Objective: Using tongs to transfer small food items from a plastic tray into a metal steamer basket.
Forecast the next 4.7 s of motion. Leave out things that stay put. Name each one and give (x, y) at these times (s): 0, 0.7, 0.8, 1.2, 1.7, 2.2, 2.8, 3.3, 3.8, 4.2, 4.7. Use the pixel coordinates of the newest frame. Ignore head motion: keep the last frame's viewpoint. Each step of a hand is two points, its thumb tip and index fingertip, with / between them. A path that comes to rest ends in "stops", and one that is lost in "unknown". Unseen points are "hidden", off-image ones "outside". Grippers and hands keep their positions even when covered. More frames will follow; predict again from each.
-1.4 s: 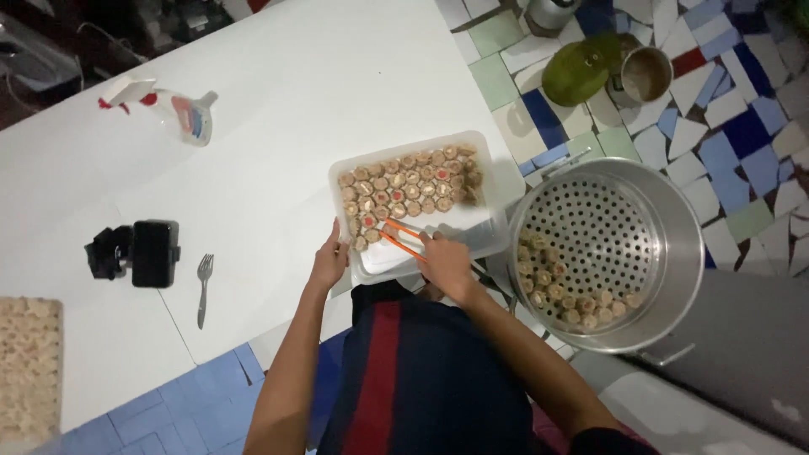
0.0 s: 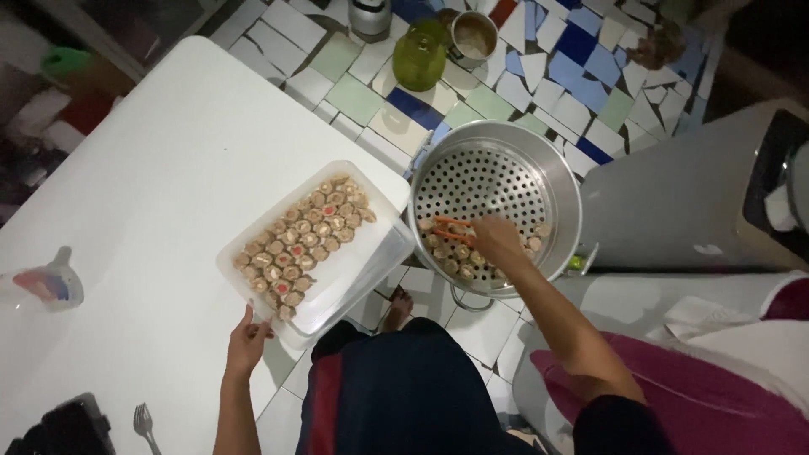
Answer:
orange tongs: (455, 230) (464, 223) (440, 232) (333, 275) (332, 279) (471, 219) (481, 248) (491, 251) (377, 277) (341, 272) (343, 273)
round tan dumpling: (429, 225) (438, 206) (409, 218) (322, 270) (316, 273) stops
round tan dumpling with red topping: hidden hidden hidden hidden hidden hidden (466, 238) (473, 238) (352, 258) (327, 263) hidden
right hand: (467, 238)/(480, 236) (471, 242)/(477, 236) (450, 256)/(456, 233) (355, 285)/(355, 268) (342, 296)/(363, 283) (452, 231)/(482, 224) (492, 265)/(502, 268) (502, 263)/(503, 271) (397, 300)/(400, 277) (359, 284)/(360, 261) (348, 288)/(355, 267)

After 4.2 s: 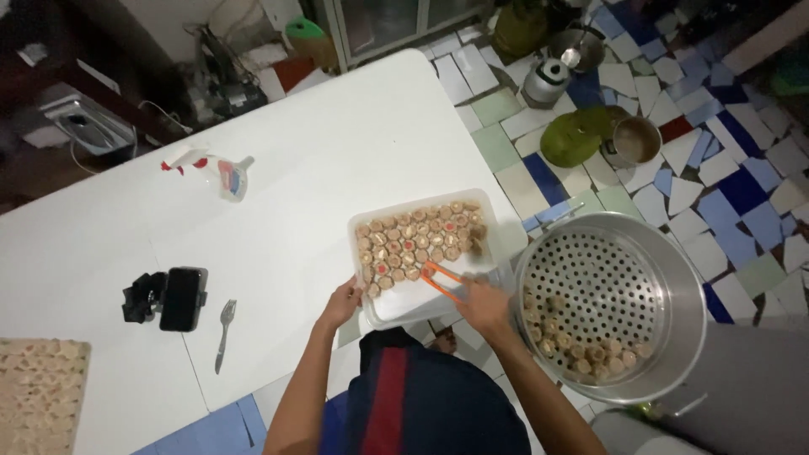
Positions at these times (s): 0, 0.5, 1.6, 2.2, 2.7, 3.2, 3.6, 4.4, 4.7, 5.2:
orange tongs: (444, 282) (457, 282) (578, 321) (575, 319) (480, 285) (464, 285) (470, 282) (655, 355) (662, 353) (648, 351)
round tan dumpling: hidden hidden (574, 303) (564, 301) (461, 271) (444, 269) stops
right hand: (455, 300)/(463, 282) (458, 296)/(467, 283) (578, 340)/(582, 354) (571, 330)/(582, 341) (489, 306)/(497, 287) (467, 303)/(485, 300) (474, 302)/(491, 292) (644, 364)/(667, 360) (658, 335)/(668, 361) (632, 366)/(645, 373)

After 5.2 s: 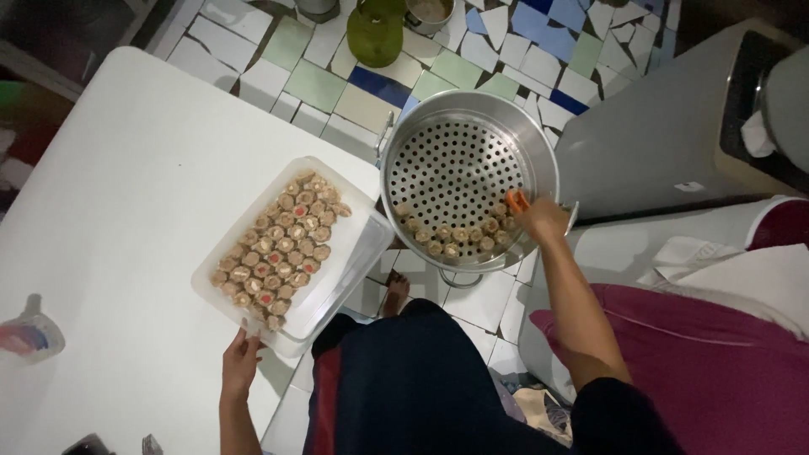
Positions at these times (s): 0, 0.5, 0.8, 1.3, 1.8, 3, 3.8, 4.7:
orange tongs: (517, 201) (409, 223) (349, 246) (343, 247) (424, 194) (360, 232) (352, 231) (416, 228)
round tan dumpling: (512, 197) (376, 213) (339, 240) stops
right hand: (513, 222)/(525, 219) (431, 241)/(428, 225) (358, 256)/(377, 252) (356, 262)/(375, 261) (436, 227)/(453, 207) (374, 243)/(379, 225) (368, 239)/(381, 239) (425, 244)/(438, 225)

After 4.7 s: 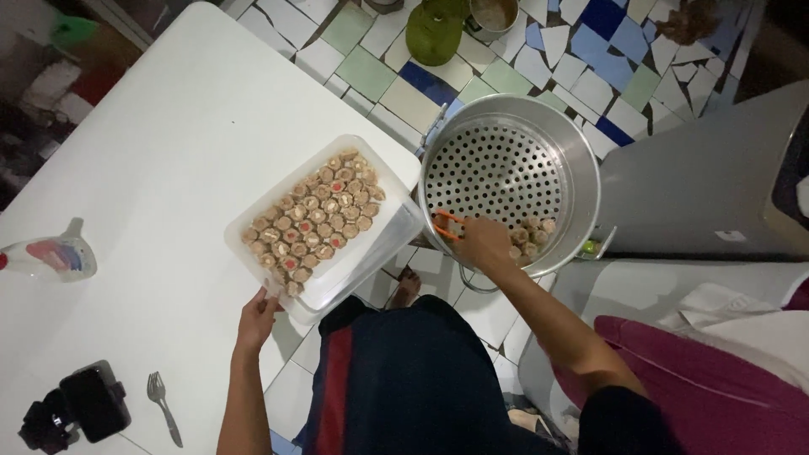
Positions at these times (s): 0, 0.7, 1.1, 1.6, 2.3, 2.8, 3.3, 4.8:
orange tongs: (447, 225) (470, 205) (396, 220) (394, 213) (415, 198) (544, 221) (545, 231) (316, 295)
round tan dumpling: (440, 219) (449, 191) (392, 216) (391, 201) stops
round tan dumpling: hidden hidden hidden hidden hidden (531, 223) (530, 223) (307, 297)
left hand: (274, 297)/(265, 284) (273, 300)/(266, 284) (275, 295)/(269, 283) (277, 297)/(270, 285) (275, 300)/(267, 287) (277, 298)/(283, 292) (275, 300)/(268, 287) (279, 295)/(274, 284)
right hand: (453, 242)/(469, 227) (471, 228)/(489, 219) (417, 231)/(423, 223) (408, 231)/(415, 224) (408, 220)/(437, 214) (542, 228)/(571, 243) (547, 235)/(562, 253) (330, 309)/(340, 292)

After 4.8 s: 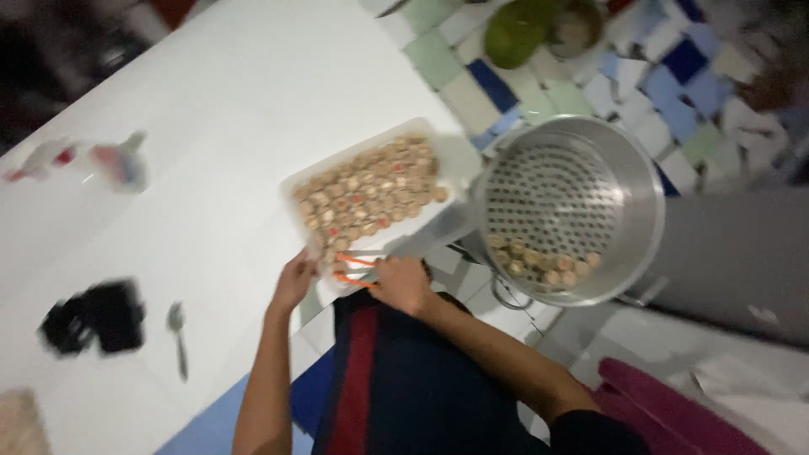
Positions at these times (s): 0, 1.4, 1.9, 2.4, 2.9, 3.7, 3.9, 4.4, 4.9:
orange tongs: (358, 270) (587, 239) (384, 262) (374, 258) (400, 244) (535, 255) (531, 257) (543, 247) (538, 252)
perforated metal steamer basket: (569, 210) (569, 210) (569, 210) (569, 210) (569, 210) (569, 210) (569, 210) (569, 188) (566, 195)
round tan dumpling: hidden (570, 224) (361, 258) (345, 256) stops
right hand: (369, 287)/(381, 273) (585, 260)/(606, 264) (403, 274)/(402, 252) (389, 277)/(398, 249) (422, 265)/(431, 238) (544, 272)/(558, 276) (540, 277)/(554, 275) (548, 264)/(559, 247) (543, 267)/(560, 271)

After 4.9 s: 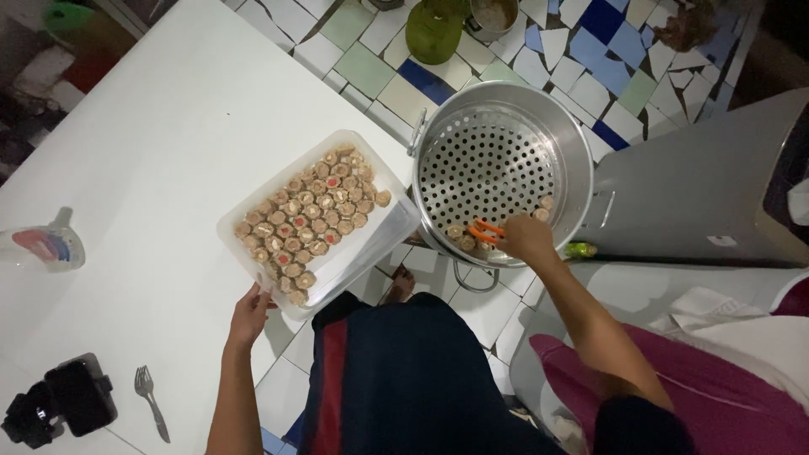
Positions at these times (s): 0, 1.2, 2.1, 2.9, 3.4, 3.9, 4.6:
orange tongs: (487, 233) (509, 226) (329, 268) (466, 240) (484, 234) (347, 268) (340, 260)
round tan dumpling: (474, 227) (467, 207) (313, 266) stops
round tan dumpling: (455, 231) (455, 231) (455, 231) (448, 236) (448, 224) (332, 266) (323, 256)
right hand: (494, 246)/(511, 246) (514, 227)/(514, 237) (348, 278)/(358, 268) (476, 256)/(493, 244) (484, 232)/(499, 250) (355, 271)/(380, 272) (356, 271)/(367, 263)

